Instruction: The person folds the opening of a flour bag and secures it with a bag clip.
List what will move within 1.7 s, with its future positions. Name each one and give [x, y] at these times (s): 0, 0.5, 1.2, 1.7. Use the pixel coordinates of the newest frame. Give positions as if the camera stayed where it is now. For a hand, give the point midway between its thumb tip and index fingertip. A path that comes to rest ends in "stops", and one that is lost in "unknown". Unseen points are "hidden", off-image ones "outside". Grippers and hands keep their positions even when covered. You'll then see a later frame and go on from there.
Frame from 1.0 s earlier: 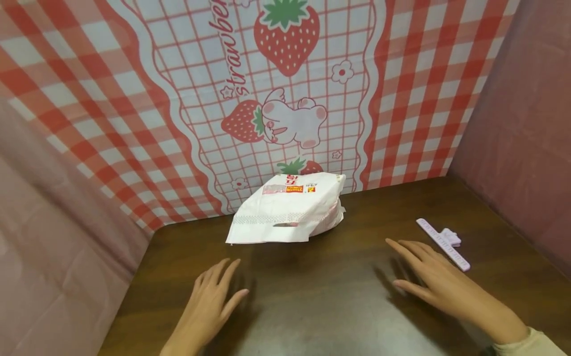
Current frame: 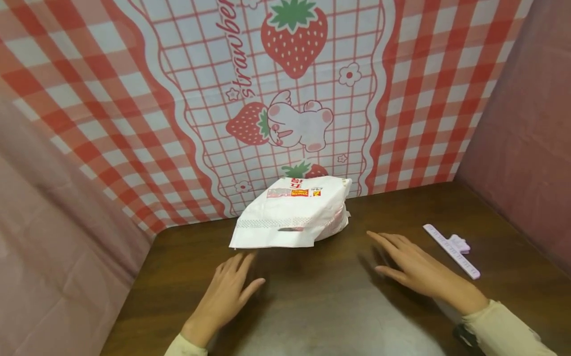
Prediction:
left hand: [266, 265] [274, 255] [285, 243] [289, 240]
right hand: [377, 251] [368, 238] [355, 224] [349, 216]

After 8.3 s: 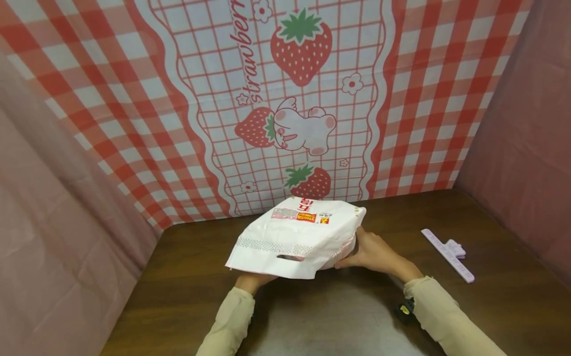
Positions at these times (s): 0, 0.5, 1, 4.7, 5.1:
white flour bag: [300, 236] [301, 240] [303, 247] [308, 289] [308, 290]
right hand: [346, 244] [347, 249] [350, 256] [366, 296] [367, 297]

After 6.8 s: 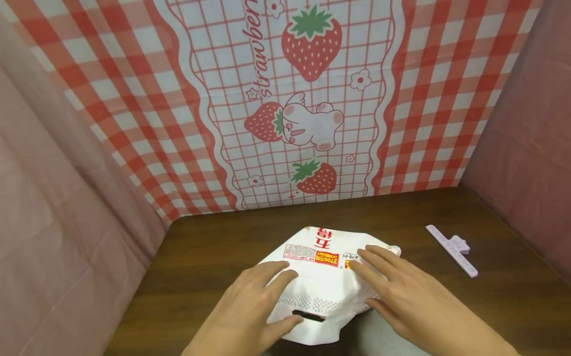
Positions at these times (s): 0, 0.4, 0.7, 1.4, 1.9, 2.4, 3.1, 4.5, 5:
white flour bag: [319, 282] [318, 281] [319, 283] [319, 283] [318, 281] [318, 278] [318, 274] [326, 272] [323, 268]
left hand: [304, 296] [317, 314] [320, 315] [317, 319] [319, 319] [312, 311] [312, 302] [264, 272] [254, 258]
right hand: [363, 279] [364, 284] [363, 287] [365, 293] [364, 291] [357, 301] [351, 296] [366, 250] [359, 237]

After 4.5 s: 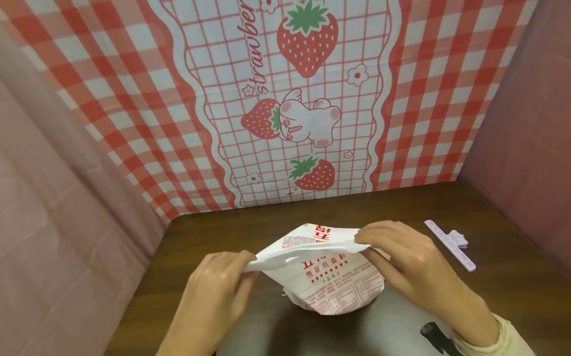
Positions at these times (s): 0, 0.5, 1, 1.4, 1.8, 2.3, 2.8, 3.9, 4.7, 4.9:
white flour bag: [323, 268] [321, 265] [319, 258] [320, 262] [323, 250] [327, 237] stops
left hand: [261, 270] [252, 255] [242, 248] [257, 260] [259, 245] [265, 220] [265, 221] [260, 224] [256, 220] [251, 211]
right hand: [363, 246] [356, 233] [355, 224] [360, 230] [368, 222] [378, 215] [391, 218] [402, 226] [396, 227] [395, 226]

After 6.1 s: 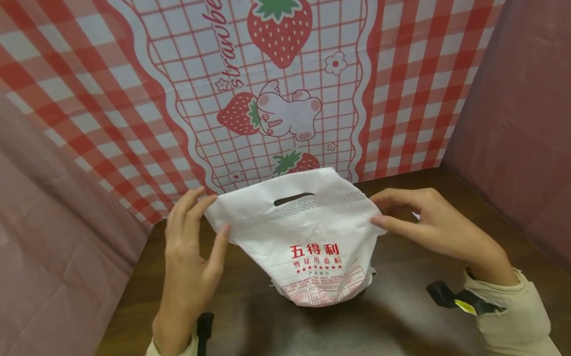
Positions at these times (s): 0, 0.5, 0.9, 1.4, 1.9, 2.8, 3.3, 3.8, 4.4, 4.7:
white flour bag: [309, 237] [310, 237] [312, 239] [312, 239] [314, 240] [318, 240] [324, 247] [318, 249] stops
left hand: [229, 211] [238, 215] [249, 221] [259, 227] [282, 228] [323, 199] [321, 199] [315, 202] [313, 213] [314, 216]

